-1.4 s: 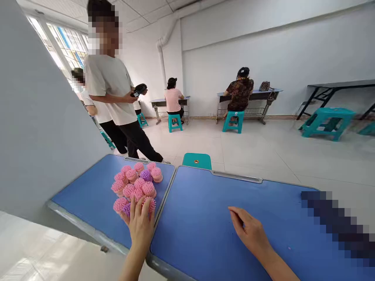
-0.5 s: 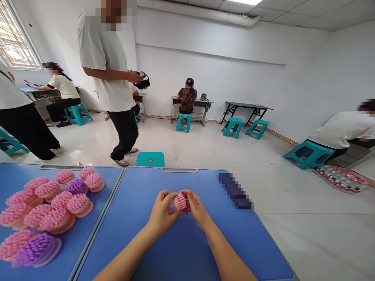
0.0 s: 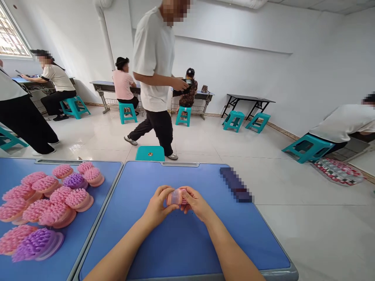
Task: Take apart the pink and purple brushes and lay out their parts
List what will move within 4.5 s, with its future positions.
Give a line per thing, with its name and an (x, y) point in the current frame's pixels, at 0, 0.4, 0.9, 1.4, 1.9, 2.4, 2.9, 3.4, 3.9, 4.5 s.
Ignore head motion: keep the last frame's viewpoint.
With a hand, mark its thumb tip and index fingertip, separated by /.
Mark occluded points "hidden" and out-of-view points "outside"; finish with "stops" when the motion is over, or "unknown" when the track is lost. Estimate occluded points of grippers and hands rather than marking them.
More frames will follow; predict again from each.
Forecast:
pink bristle brush head: (183, 197) (182, 197) (181, 198) (178, 196) (179, 196) (175, 199) (185, 191) (194, 184) (194, 182) (196, 179)
clear plastic brush reservoir: (175, 197) (175, 197) (174, 197) (171, 197) (172, 196) (167, 200) (165, 194) (166, 189) (167, 191) (168, 192)
peach-pink round brush cap: (169, 199) (169, 198) (169, 198) hidden hidden hidden (158, 197) (160, 194) (161, 195) (162, 192)
left hand: (177, 205)/(175, 190) (177, 202)/(175, 191) (176, 201)/(174, 193) (166, 191)/(169, 192) (168, 192)/(169, 191) (166, 186)/(167, 200) (162, 182)/(164, 194) (163, 183)/(163, 186) (164, 184)/(164, 187) (167, 188)/(166, 186)
right hand: (182, 190)/(177, 192) (184, 186)/(176, 196) (180, 188)/(177, 197) (174, 201)/(173, 193) (181, 189)/(173, 189) (181, 203)/(172, 206) (189, 197)/(181, 191) (198, 190)/(188, 180) (193, 186)/(191, 173) (191, 184)/(196, 171)

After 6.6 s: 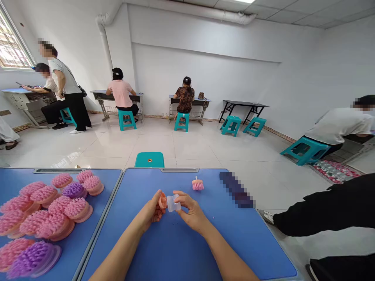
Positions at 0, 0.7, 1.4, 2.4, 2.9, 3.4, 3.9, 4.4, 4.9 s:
clear plastic brush reservoir: (173, 204) (180, 187) (185, 180) (185, 184) stops
peach-pink round brush cap: (163, 202) (160, 193) (162, 194) (166, 197) (168, 196) (167, 187) (176, 188) stops
left hand: (163, 189)/(166, 207) (165, 192)/(163, 190) (169, 195)/(164, 191) (172, 204)/(166, 191) (171, 203)/(167, 191) (168, 193)/(169, 183) (176, 188)/(172, 179) (179, 197)/(171, 181) (99, 220)/(104, 215)
right hand: (178, 209)/(173, 203) (180, 193)/(181, 184) (185, 183)/(186, 177) (185, 182)/(181, 179) (171, 198)/(167, 197) (182, 191)/(180, 190) (181, 195)/(178, 194) (180, 201)/(179, 199) (177, 206)/(177, 202)

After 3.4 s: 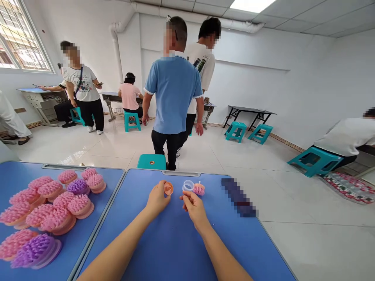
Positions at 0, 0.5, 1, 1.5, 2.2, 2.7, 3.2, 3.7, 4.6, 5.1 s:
peach-pink round brush cap: (168, 189) (177, 190) stops
purple bristle brush head: (33, 250) (33, 250) (33, 250) (33, 250) (33, 257) (35, 257) (48, 255) (75, 231) (175, 210) (179, 206)
left hand: (168, 195)/(170, 186) (177, 191)/(173, 182) (179, 200)/(172, 184) (100, 217)/(105, 213) (47, 255)/(13, 251) (45, 255)/(26, 249) (52, 257)/(46, 243) (87, 232)/(80, 218) (172, 220)/(172, 205) (170, 213)/(171, 196)
right hand: (182, 195)/(181, 193) (181, 198)/(178, 197) (180, 205)/(179, 202) (177, 208)/(177, 205) (177, 209)/(176, 206) (176, 209)/(176, 206) (176, 210)/(176, 207) (175, 209)/(175, 206) (177, 202)/(171, 200) (178, 200)/(174, 203)

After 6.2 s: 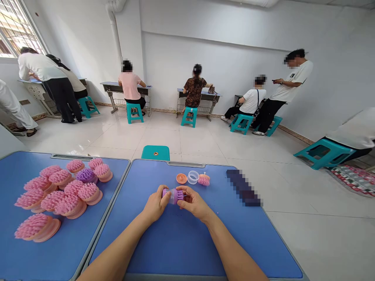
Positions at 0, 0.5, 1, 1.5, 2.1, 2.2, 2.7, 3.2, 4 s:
purple bristle brush head: (180, 197) (179, 198) (178, 198) (174, 199) (181, 181) (178, 180) (167, 178) (158, 176) (156, 174)
clear plastic brush reservoir: (173, 197) (174, 197) (171, 196) (167, 198) (156, 178) (153, 176) (151, 175) (149, 176) (144, 175)
purple round brush cap: (166, 194) (166, 195) (163, 198) (161, 201) (155, 185) (153, 184) (151, 182) (149, 182) hidden
left hand: (169, 191)/(170, 192) (170, 193)/(170, 193) (167, 188)/(168, 197) (165, 186)/(165, 207) (152, 177)/(153, 177) (150, 176)/(149, 176) (148, 176)/(148, 175) (147, 176)/(147, 175) (143, 174)/(140, 175)
right hand: (176, 202)/(175, 191) (178, 193)/(174, 191) (177, 205)/(173, 195) (179, 203)/(171, 206) (180, 186)/(179, 177) (176, 185)/(177, 175) (169, 184)/(161, 183) (159, 183)/(151, 171) (151, 179)/(155, 164)

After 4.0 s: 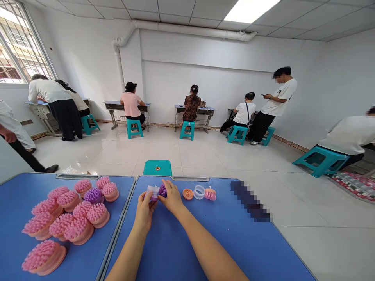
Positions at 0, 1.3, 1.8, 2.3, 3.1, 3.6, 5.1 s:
purple bristle brush head: (163, 190) (174, 189) stops
clear plastic brush reservoir: (153, 192) (162, 195) (174, 200) (190, 212) (187, 216) (188, 216) (191, 209)
purple round brush cap: hidden (157, 200) (169, 202) (184, 212) (180, 216) (179, 216) (158, 195)
left hand: (151, 191)/(149, 192) (162, 194)/(158, 193) (176, 207)/(170, 192) (186, 224)/(184, 200) (181, 207)/(182, 221) (179, 206)/(179, 223) (164, 197)/(156, 189)
right hand: (159, 196)/(161, 180) (173, 194)/(174, 189) (178, 200)/(176, 196) (193, 209)/(188, 213) (190, 228)/(188, 208) (191, 228)/(187, 210) (193, 216)/(192, 202)

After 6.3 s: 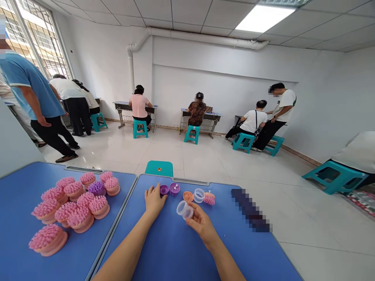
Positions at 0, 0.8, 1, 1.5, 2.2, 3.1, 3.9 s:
clear plastic brush reservoir: (185, 210) (162, 194) (150, 186) (154, 189) stops
whole pink round brush: (99, 206) (99, 206) (99, 206) (99, 206) (99, 206) (98, 210) (120, 210)
left hand: (165, 194)/(160, 183) (167, 197)/(160, 186) (154, 189)/(147, 178) (156, 196)/(149, 176) (106, 210)/(96, 196) (104, 211)/(99, 203) (125, 210)/(110, 195)
right hand: (185, 218)/(186, 204) (183, 220)/(182, 205) (182, 222)/(180, 208) (184, 222)/(181, 213) (183, 224)/(181, 216) stops

